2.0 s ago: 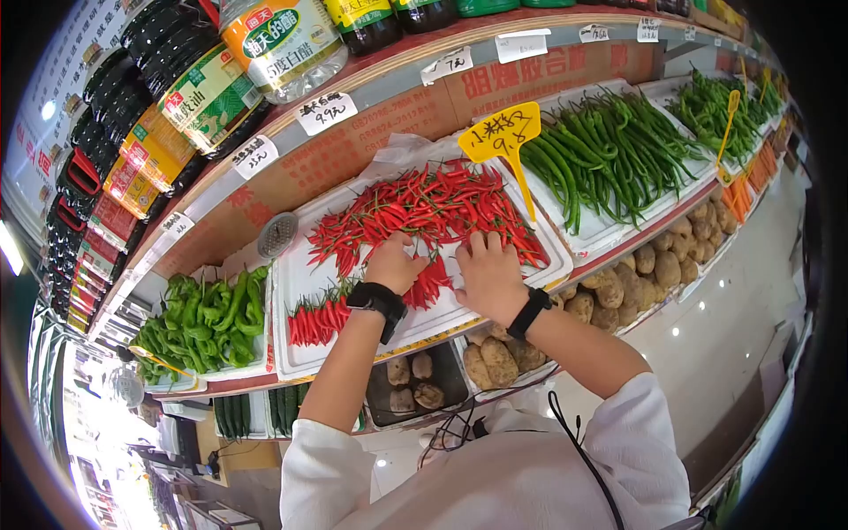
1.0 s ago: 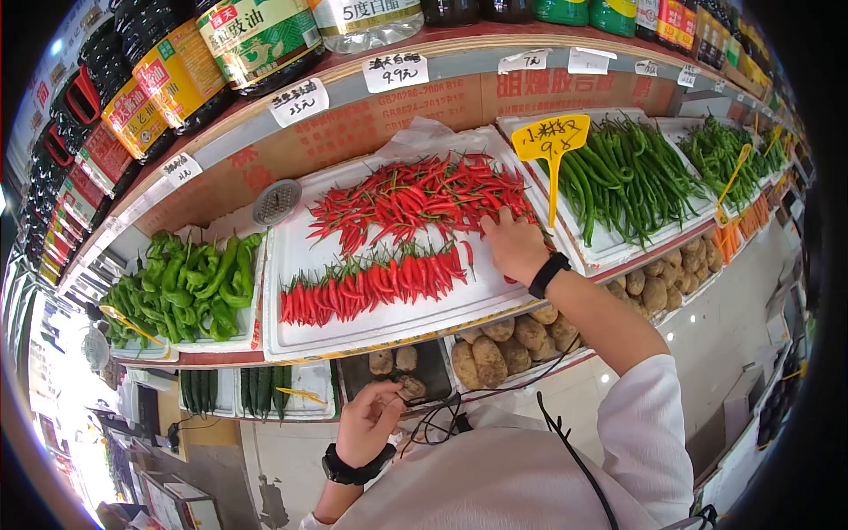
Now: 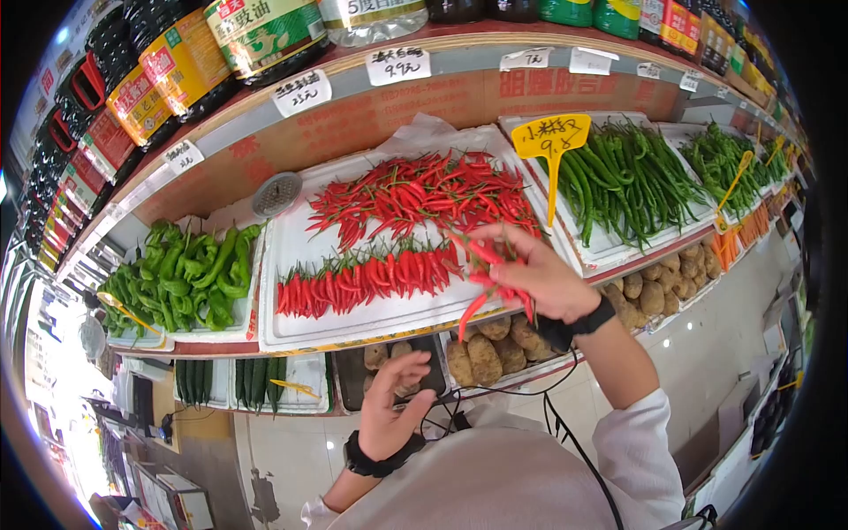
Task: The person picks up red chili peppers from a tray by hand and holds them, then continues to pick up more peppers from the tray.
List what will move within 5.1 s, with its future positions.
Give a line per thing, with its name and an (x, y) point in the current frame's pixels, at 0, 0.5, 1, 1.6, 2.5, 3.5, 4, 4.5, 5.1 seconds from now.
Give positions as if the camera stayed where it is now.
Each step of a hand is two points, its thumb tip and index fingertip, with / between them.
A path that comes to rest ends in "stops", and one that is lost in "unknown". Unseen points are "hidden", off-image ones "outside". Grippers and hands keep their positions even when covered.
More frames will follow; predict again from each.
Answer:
bunch of red chili peppers: (493, 278) (475, 319) (451, 351) (423, 376) (402, 380) (378, 373) (390, 363) (371, 364) (404, 380)
left hand: (428, 388)/(417, 357) (430, 372)/(446, 364) (436, 381)/(444, 354) (414, 365)/(429, 344) (373, 361)/(386, 358) (380, 369)/(401, 348) (380, 366)/(406, 344) (380, 370)/(409, 348) (368, 359)/(397, 341)
right hand: (490, 269)/(476, 237) (475, 325)/(464, 286) (446, 367)/(437, 325) (423, 396)/(411, 360) (428, 386)/(409, 359) (397, 383)/(382, 355) (392, 382)/(375, 353) (392, 374)/(378, 356) (419, 365)/(401, 362)

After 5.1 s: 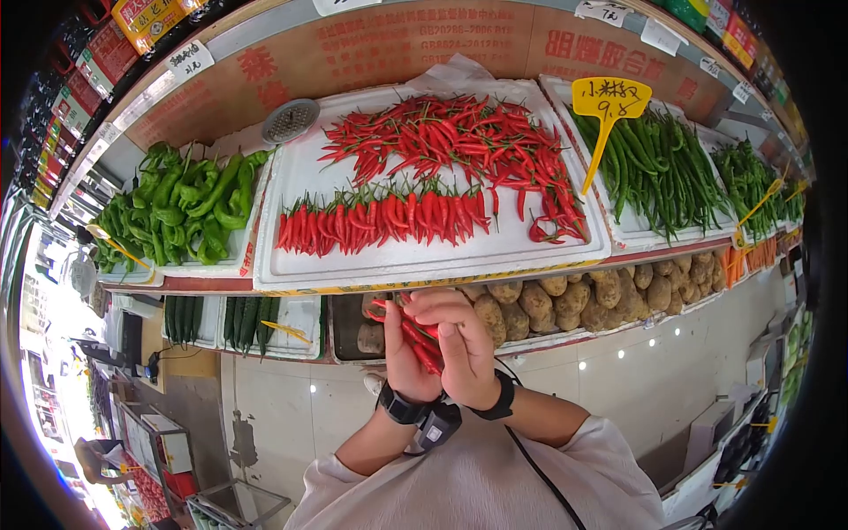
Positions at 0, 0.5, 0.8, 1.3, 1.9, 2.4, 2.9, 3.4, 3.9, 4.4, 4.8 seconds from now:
bunch of red chili peppers: (419, 339) (425, 344) (401, 368) (379, 368) (372, 369) (379, 372) (375, 376) (377, 377) (377, 381) (407, 376) (418, 379)
left hand: (377, 309)/(413, 291) (391, 310)/(427, 310) (373, 335)/(396, 333) (349, 338)/(372, 335) (345, 337)/(368, 336) (352, 339)/(374, 339) (347, 345)/(369, 345) (350, 347)/(371, 345) (349, 352)/(373, 349) (402, 357)/(424, 356) (416, 367)/(441, 362)
right hand: (444, 324)/(422, 318) (513, 323)/(498, 315) (510, 208)/(505, 204) (501, 212)/(499, 205) (494, 195)/(505, 196) (486, 193)/(500, 199) (504, 185)/(498, 175) (506, 161)/(509, 152) (501, 216)/(498, 211) (433, 384)/(425, 355) (436, 365)/(437, 354)

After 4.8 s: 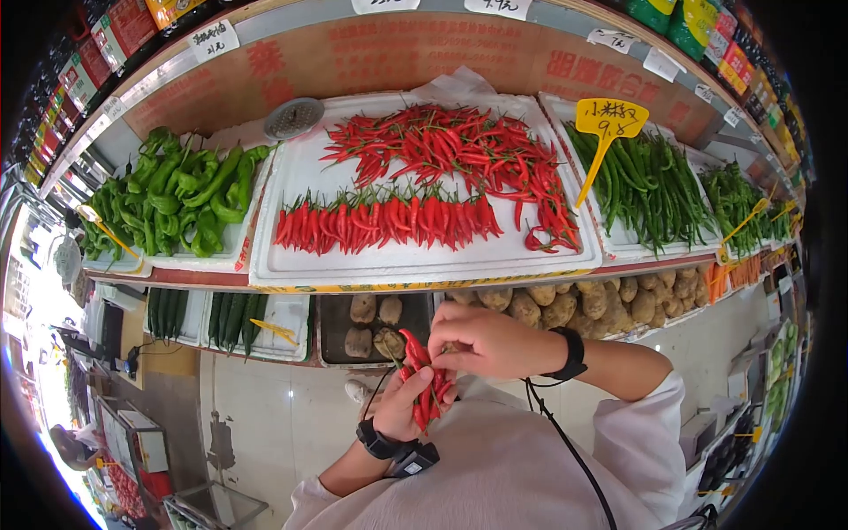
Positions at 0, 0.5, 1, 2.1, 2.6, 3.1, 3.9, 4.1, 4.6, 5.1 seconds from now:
bunch of red chili peppers: (420, 378) (411, 372) (403, 374) (403, 378) (395, 384) stops
single red chili pepper: hidden (451, 315) (477, 216) hidden hidden hidden hidden hidden hidden hidden
left hand: (419, 366)/(442, 362) (410, 356)/(424, 356) (402, 359)/(414, 354) (402, 364)/(416, 359) (394, 372)/(407, 367) stops
right hand: (441, 363)/(441, 352) (471, 271)/(473, 272) (480, 188)/(481, 191) (508, 201)/(506, 196) (513, 183)/(515, 183) (509, 194)/(525, 191) (481, 206)/(480, 199) (487, 216)/(476, 208) (501, 208)/(502, 200) (501, 220)/(506, 209)

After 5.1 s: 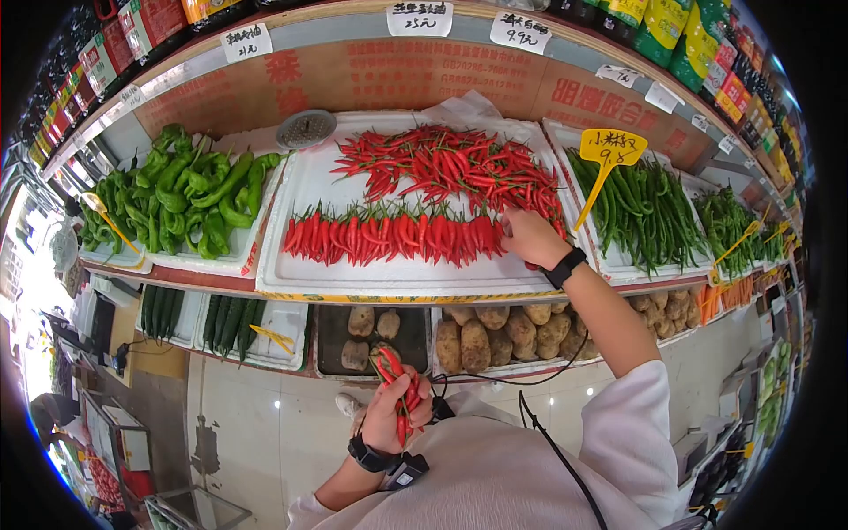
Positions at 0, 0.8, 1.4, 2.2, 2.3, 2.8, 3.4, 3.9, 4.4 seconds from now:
bunch of red chili peppers: (400, 390) (400, 387) (407, 382) (416, 380) (419, 378) (419, 394) (384, 450) (376, 477) (436, 434)
single red chili pepper: hidden hidden hidden hidden hidden hidden (413, 444) (409, 472) (473, 409)
left hand: (400, 377)/(411, 374) (401, 374)/(410, 374) (408, 369)/(419, 366) (415, 365)/(425, 363) (416, 363)/(431, 363) (426, 388)/(432, 386) (393, 443)/(416, 424) (388, 475)/(404, 467) (445, 434)/(462, 410)
right hand: (504, 240)/(510, 230) (524, 235)/(539, 236) (505, 229)/(517, 236) (521, 237)/(520, 240) (510, 268)/(508, 262) (454, 393)/(447, 379) (450, 448)/(451, 442) (441, 470)/(435, 444) (489, 410)/(479, 392)

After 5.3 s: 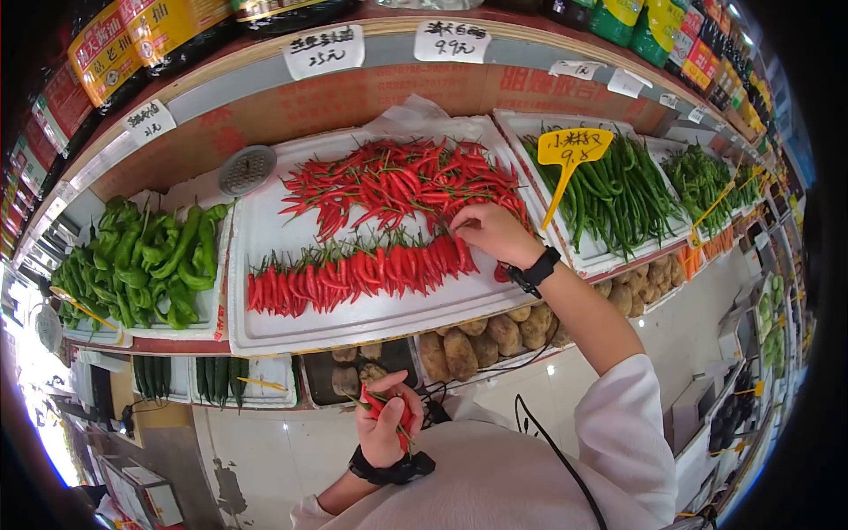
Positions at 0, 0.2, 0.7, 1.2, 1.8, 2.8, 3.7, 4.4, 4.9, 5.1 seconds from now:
single red chili pepper: hidden hidden hidden hidden hidden hidden hidden (404, 400) (403, 380) (431, 342)
left hand: (394, 402)/(400, 373) (379, 405)/(384, 378) (401, 396)/(405, 395) (407, 396)/(411, 391) (395, 392)/(399, 385) (394, 390)/(399, 385) (403, 390)/(410, 387) (397, 388)/(408, 374) (407, 390)/(412, 387) (403, 393)/(408, 391)
right hand: (462, 235)/(456, 229) (457, 238)/(455, 227) (422, 403)/(411, 383) (423, 394)/(417, 382) (449, 378)/(439, 367) (418, 371)/(418, 353) (414, 387)/(410, 384) (412, 367)/(416, 363) (425, 344)/(426, 343) (454, 285)/(453, 293)

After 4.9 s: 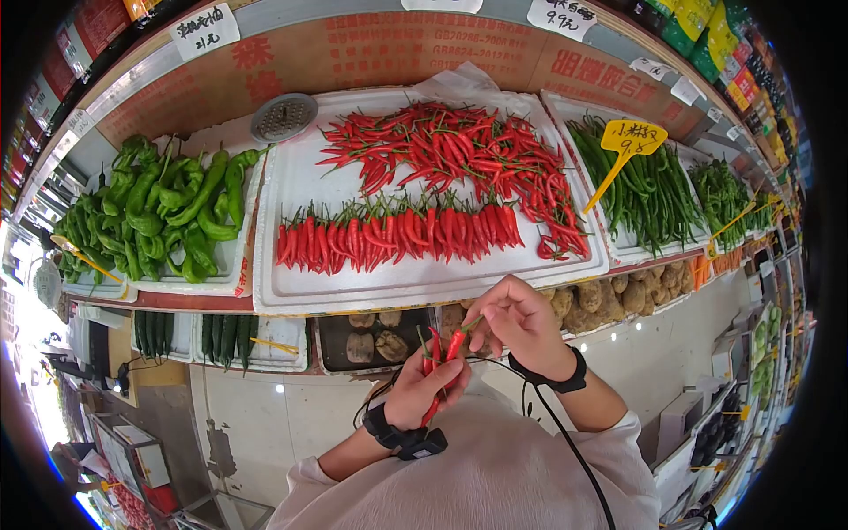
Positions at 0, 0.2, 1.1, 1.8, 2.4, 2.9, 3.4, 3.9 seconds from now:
bunch of red chili peppers: (432, 378) (429, 376) (414, 380) (436, 383) (425, 381) (412, 383) (414, 378) (427, 377)
single red chili pepper: (454, 348) (494, 309) (492, 219) hidden hidden hidden hidden hidden
single red chili pepper: hidden hidden hidden (438, 374) (472, 311) (467, 224) hidden hidden
left hand: (455, 360)/(458, 357) (451, 363)/(455, 361) (436, 367)/(441, 364) (466, 375)/(468, 372) (446, 372)/(462, 364) (430, 375)/(446, 371) (434, 371)/(447, 367) (454, 382)/(461, 379)
right hand: (488, 311)/(486, 311) (527, 252)/(524, 260) (501, 184)/(509, 179) (457, 365)/(458, 358) (489, 270)/(480, 271) (464, 193)/(461, 189) (445, 295)/(443, 281) (436, 355)/(433, 343)

